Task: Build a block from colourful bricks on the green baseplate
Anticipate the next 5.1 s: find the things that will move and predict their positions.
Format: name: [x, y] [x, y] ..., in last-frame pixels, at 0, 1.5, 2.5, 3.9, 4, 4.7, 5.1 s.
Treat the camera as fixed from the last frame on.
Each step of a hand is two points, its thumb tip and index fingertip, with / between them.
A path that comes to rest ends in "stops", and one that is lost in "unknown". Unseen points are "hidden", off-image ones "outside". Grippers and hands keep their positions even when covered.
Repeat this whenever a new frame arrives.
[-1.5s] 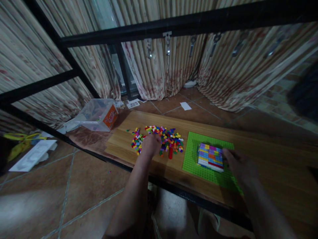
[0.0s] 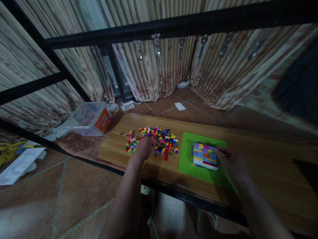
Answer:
left hand: [152, 146]/[155, 145] [193, 150]/[194, 149] [192, 154]/[196, 154] [162, 141]/[167, 138] [164, 141]/[169, 138] [166, 141]/[171, 138] [169, 143]/[173, 141]

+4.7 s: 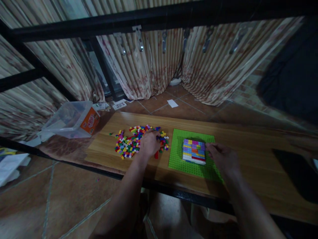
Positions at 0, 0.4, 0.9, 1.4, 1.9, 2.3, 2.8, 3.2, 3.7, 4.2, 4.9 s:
purple brick: hidden hidden [173, 138] [188, 142] stops
left hand: [156, 140]/[161, 136] [159, 141]/[164, 139] [173, 140]/[177, 139] [189, 143]/[191, 145] [187, 142]/[185, 138] [188, 142]/[189, 139] [186, 141]/[186, 137] [162, 132]/[164, 129] [140, 130]/[143, 125] [142, 130]/[142, 130] [137, 136]/[143, 131]
right hand: [207, 144]/[205, 147] [207, 145]/[205, 147] [207, 143]/[204, 146] [207, 143]/[204, 146] [207, 143]/[203, 144] stops

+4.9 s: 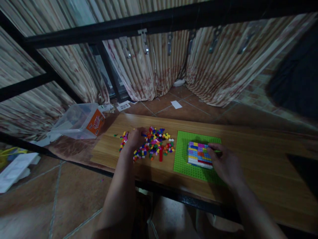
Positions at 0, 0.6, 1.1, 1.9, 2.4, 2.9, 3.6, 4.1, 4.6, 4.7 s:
blue brick: hidden hidden hidden [173, 140] [178, 145] [163, 143] [163, 139] [177, 145] [196, 147] [196, 147]
small yellow brick: hidden hidden hidden [177, 141] [180, 145] [166, 143] hidden hidden hidden hidden
left hand: [141, 138]/[147, 132] [141, 141]/[147, 137] [146, 142]/[147, 140] [180, 144]/[175, 141] [182, 145]/[179, 144] [168, 145]/[165, 142] [166, 142]/[164, 138] [178, 148]/[177, 144] [193, 148]/[197, 147] [194, 149]/[197, 147]
right hand: [209, 148]/[207, 147] [208, 148]/[208, 147] [208, 149]/[208, 147] [183, 145]/[182, 143] [182, 145]/[180, 146] [169, 149]/[166, 146] [170, 151]/[166, 153] [190, 145]/[186, 144] [216, 142]/[212, 142] [216, 143]/[211, 142]

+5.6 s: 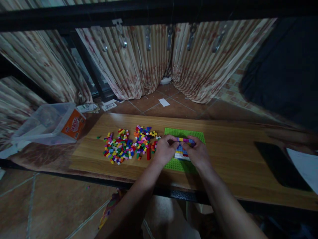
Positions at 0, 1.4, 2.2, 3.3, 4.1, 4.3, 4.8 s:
blue-violet brick: [149, 128] [149, 129] [161, 132] hidden hidden hidden hidden
left hand: [178, 143]/[178, 142] [148, 132]/[148, 129] [162, 136]/[163, 132] [135, 135]/[137, 133] [172, 145]/[179, 146] [171, 145]/[178, 146] [173, 146]/[177, 144]
right hand: [182, 141]/[186, 137] [184, 143]/[187, 140] [187, 137]/[185, 134] [186, 142]/[185, 141] [175, 144]/[175, 143] [174, 145]/[175, 144] [180, 144]/[178, 143]

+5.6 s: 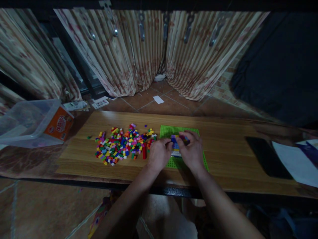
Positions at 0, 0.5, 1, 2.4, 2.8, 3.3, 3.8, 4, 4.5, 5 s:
small lilac brick: hidden hidden hidden hidden hidden [171, 137] [166, 138] [167, 140] [170, 144] [171, 145]
left hand: [171, 143]/[173, 142] [171, 143]/[175, 147] [168, 142]/[171, 144] [129, 132]/[132, 131] [128, 130]/[131, 131] [173, 137]/[172, 135] [168, 134]/[168, 136] [168, 141]/[169, 141] [170, 145]/[171, 142] [172, 144]/[171, 143]
right hand: [178, 137]/[178, 134] [174, 136]/[175, 135] [175, 137]/[176, 136] [175, 139]/[174, 138] [178, 137]/[176, 138] [177, 140]/[175, 134] [177, 146]/[173, 143] [176, 148]/[170, 146] [175, 146]/[169, 145] [176, 144]/[174, 148]

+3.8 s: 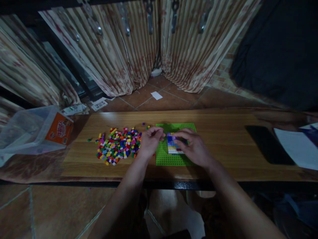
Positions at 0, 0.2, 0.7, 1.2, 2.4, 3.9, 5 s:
small lilac brick: [163, 135] [164, 137] [168, 140] [169, 141] hidden hidden hidden
left hand: [165, 131]/[165, 132] [165, 137]/[167, 138] [168, 142]/[169, 139] [170, 140]/[169, 139] [147, 133]/[152, 127] [172, 140]/[172, 137] [175, 142]/[172, 141]

